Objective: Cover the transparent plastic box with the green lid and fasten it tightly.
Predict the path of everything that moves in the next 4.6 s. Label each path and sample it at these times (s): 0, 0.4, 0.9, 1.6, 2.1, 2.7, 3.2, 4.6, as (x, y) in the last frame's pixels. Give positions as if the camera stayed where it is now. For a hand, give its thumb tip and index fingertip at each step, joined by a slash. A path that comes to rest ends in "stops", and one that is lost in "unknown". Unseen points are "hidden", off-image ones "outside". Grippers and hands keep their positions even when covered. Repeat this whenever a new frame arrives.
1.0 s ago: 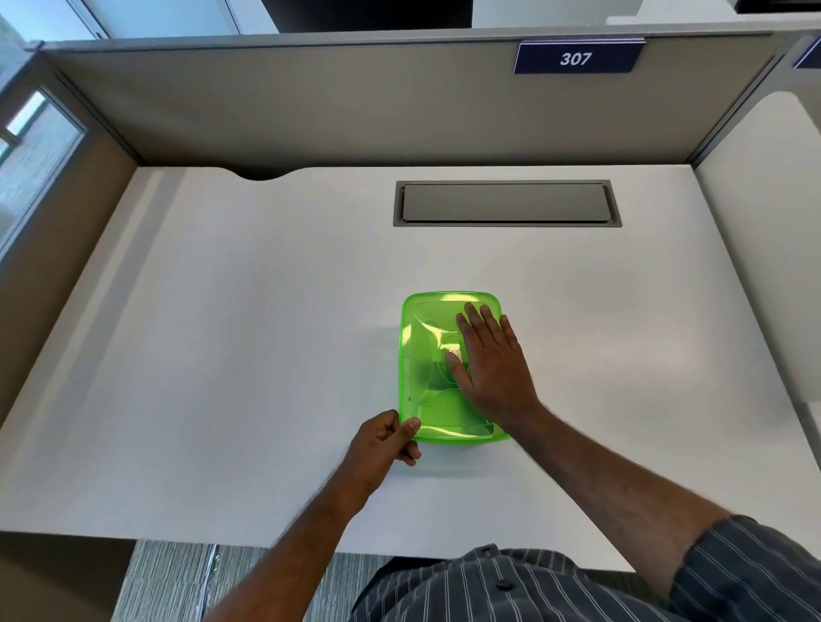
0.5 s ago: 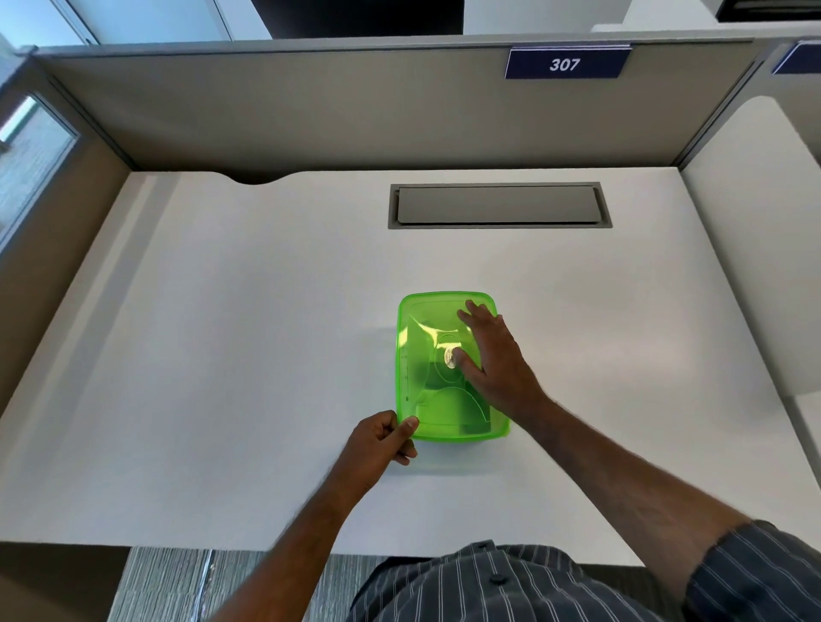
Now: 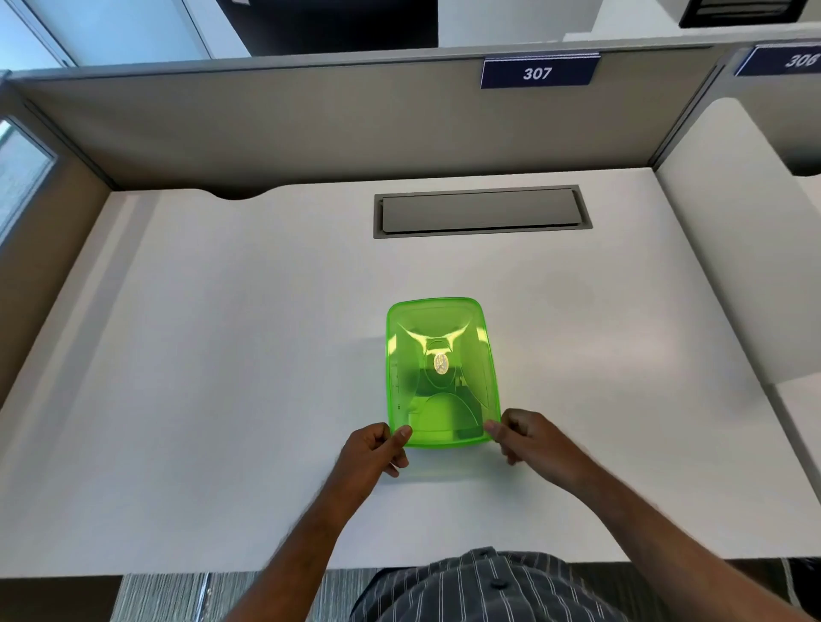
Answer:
transparent plastic box with green lid: (441, 373) (441, 373) (445, 371) (434, 390) (439, 419) (448, 424) (449, 388) (428, 242)
left hand: (409, 431)/(397, 457) (405, 420)/(387, 436) (424, 326)/(411, 296) (400, 368)/(369, 341) (406, 416)/(357, 418) (397, 427)/(359, 438) (400, 384)/(363, 393) (390, 236)/(363, 244)
right hand: (486, 424)/(505, 444) (489, 425)/(499, 450) (493, 418)/(504, 441) (503, 386)/(516, 403) (506, 368)/(517, 388) (514, 408)/(525, 417) (507, 382)/(524, 385) (476, 234)/(488, 238)

